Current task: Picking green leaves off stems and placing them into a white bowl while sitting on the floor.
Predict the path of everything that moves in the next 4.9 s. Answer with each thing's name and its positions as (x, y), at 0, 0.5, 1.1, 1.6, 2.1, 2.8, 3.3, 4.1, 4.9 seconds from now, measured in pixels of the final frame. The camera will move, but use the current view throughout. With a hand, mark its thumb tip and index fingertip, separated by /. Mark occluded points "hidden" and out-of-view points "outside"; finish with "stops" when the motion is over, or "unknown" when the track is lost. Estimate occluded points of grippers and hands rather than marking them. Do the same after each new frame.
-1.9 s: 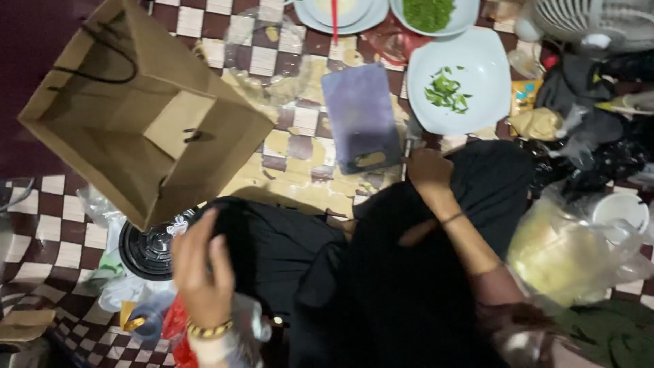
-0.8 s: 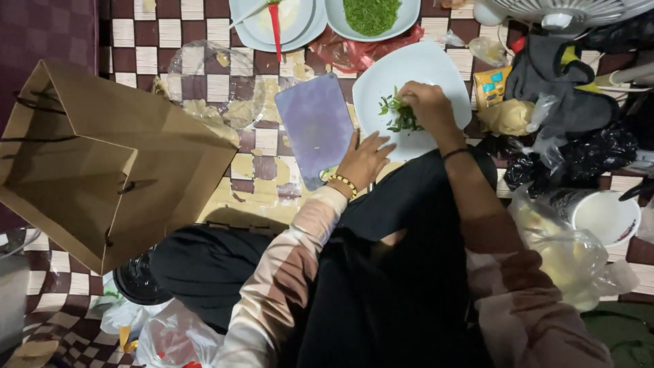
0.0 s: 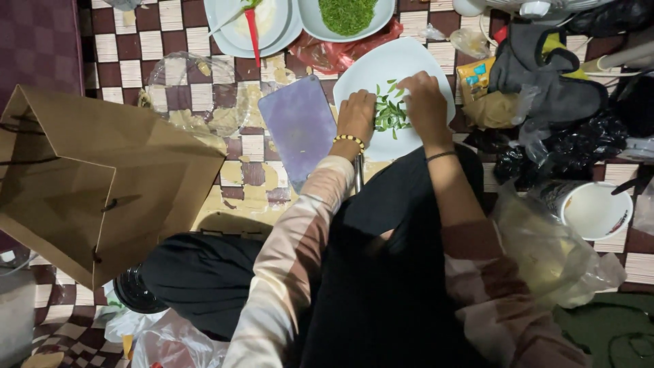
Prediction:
small bunch of green leaves: (375, 99) (369, 108) (373, 107) (362, 131) (352, 148) (354, 157) (337, 162) (330, 152) (333, 157)
left hand: (371, 109)/(373, 105) (371, 113)/(365, 112) (368, 110)/(373, 103) (362, 133)/(361, 128) (351, 152)/(350, 144) (351, 158)/(352, 150) (332, 163)/(331, 157) (328, 151)/(327, 146) (339, 156)/(338, 150)
right hand: (409, 97)/(398, 90) (401, 94)/(399, 88) (409, 90)/(411, 91) (362, 143)/(360, 141) (356, 161)/(354, 155) (357, 163)/(358, 158) (384, 101)/(381, 103) (374, 115)/(374, 108) (329, 164)/(330, 162)

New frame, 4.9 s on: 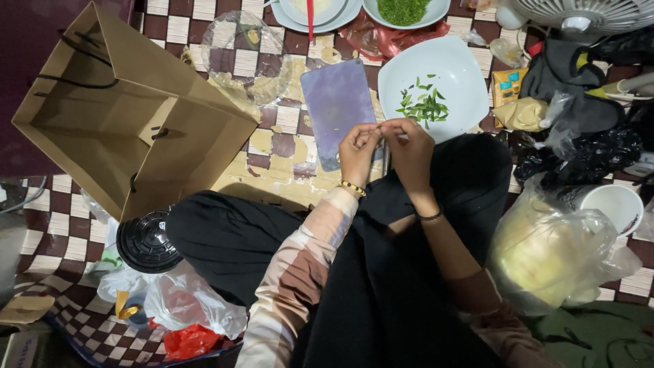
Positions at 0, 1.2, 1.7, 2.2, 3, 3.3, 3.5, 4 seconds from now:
small bunch of green leaves: (379, 128) (387, 143) (373, 142) (373, 139) (363, 142) (362, 149) (360, 150) (357, 153)
left hand: (380, 132)/(379, 127) (386, 147)/(384, 140) (372, 143)/(369, 140) (370, 141)/(367, 136) (362, 144)/(359, 140) (361, 150)/(359, 146) (360, 151)/(356, 146) (356, 150)/(352, 146)
right hand: (381, 128)/(382, 128) (393, 145)/(393, 142) (438, 99)/(448, 103) (446, 92)/(442, 94) (436, 126)/(442, 87) (428, 106)/(431, 89) (419, 95)/(440, 69) (421, 95)/(416, 93)

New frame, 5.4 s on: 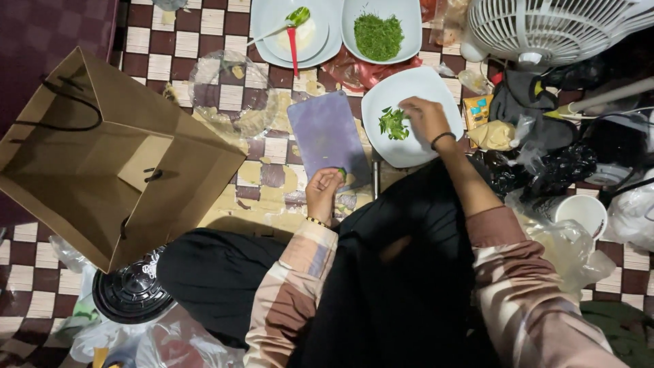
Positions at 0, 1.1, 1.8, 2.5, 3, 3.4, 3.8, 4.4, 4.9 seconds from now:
small bunch of green leaves: (342, 174) (342, 170) (347, 161) (358, 157) (357, 163) (346, 166) (342, 163) (353, 153) (356, 159)
left hand: (341, 174)/(337, 171) (340, 171)/(336, 167) (346, 162)/(341, 158) (357, 160)/(353, 155) (353, 165)/(351, 160) (344, 166)/(341, 162) (339, 163)/(337, 159) (350, 153)/(348, 150) (353, 159)/(350, 155)
right hand: (407, 111)/(400, 105) (418, 117)/(413, 113) (414, 110)/(412, 109) (361, 159)/(363, 160) (363, 168)/(363, 168) (399, 113)/(395, 113) (402, 112)/(401, 109) (355, 152)/(357, 148) (358, 157)/(359, 154)

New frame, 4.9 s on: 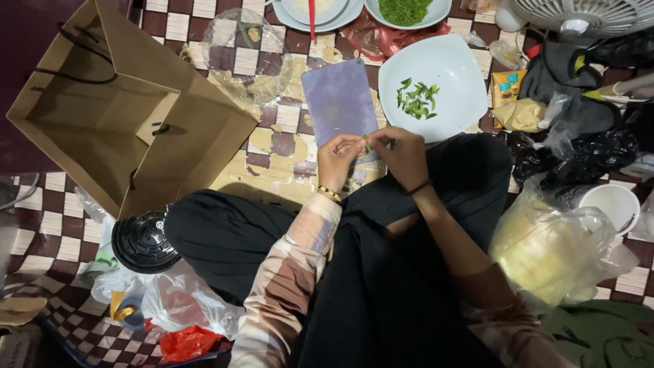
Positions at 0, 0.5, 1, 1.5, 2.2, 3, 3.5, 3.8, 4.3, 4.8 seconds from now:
small bunch of green leaves: (366, 144) (349, 149) (349, 151) (352, 151) (362, 147) (361, 149) (365, 151) (368, 156) (368, 162) (360, 155)
left hand: (364, 144)/(361, 139) (347, 151)/(344, 146) (346, 151)/(344, 148) (350, 152)/(348, 148) (358, 150)/(355, 147) (360, 151)/(356, 146) (361, 155)/(359, 149) (362, 159)/(360, 153) (364, 167)/(364, 161) (357, 154)/(353, 149)
right hand: (368, 142)/(369, 139) (415, 96)/(411, 95) (410, 88)/(408, 84) (404, 103)/(401, 105) (365, 151)/(374, 146) (366, 152)/(367, 153) (364, 156)/(372, 154) (364, 161)/(370, 153) (370, 169)/(375, 160) (368, 156)/(369, 155)

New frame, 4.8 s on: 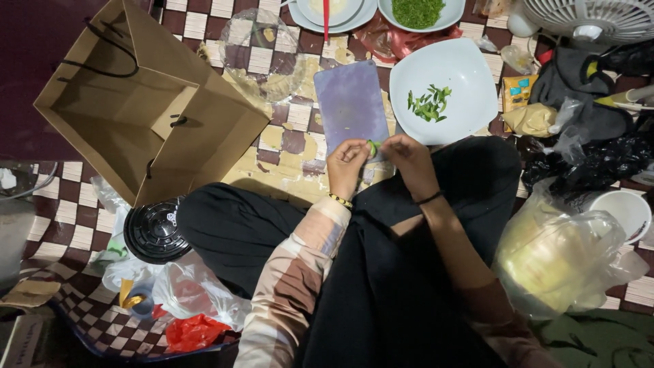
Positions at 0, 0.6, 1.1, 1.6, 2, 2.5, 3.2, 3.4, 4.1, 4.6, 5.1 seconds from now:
steel kitchen knife: hidden hidden hidden hidden (395, 139) (379, 115) (359, 123) (357, 122) (354, 123) stops
small bunch of green leaves: (372, 148) (375, 149) (375, 149) (344, 115) (314, 119) (350, 116) hidden hidden hidden hidden hidden
left hand: (369, 147)/(366, 142) (374, 153)/(374, 146) (372, 153)/(371, 148) (342, 114)/(339, 108) (314, 120)/(311, 114) (355, 122)/(353, 124) (354, 125)/(354, 126) (355, 124)/(355, 125) (352, 127)/(354, 128) (349, 127)/(353, 128) (346, 124)/(352, 127)
right hand: (381, 149)/(382, 148) (380, 153)/(383, 153) (379, 157)/(383, 154) (357, 118)/(354, 109) (391, 153)/(403, 149) (383, 147)/(384, 137) (369, 150)/(367, 135) (368, 150)/(367, 135) (371, 154)/(365, 136) (365, 149)/(361, 134) (365, 147)/(362, 134)

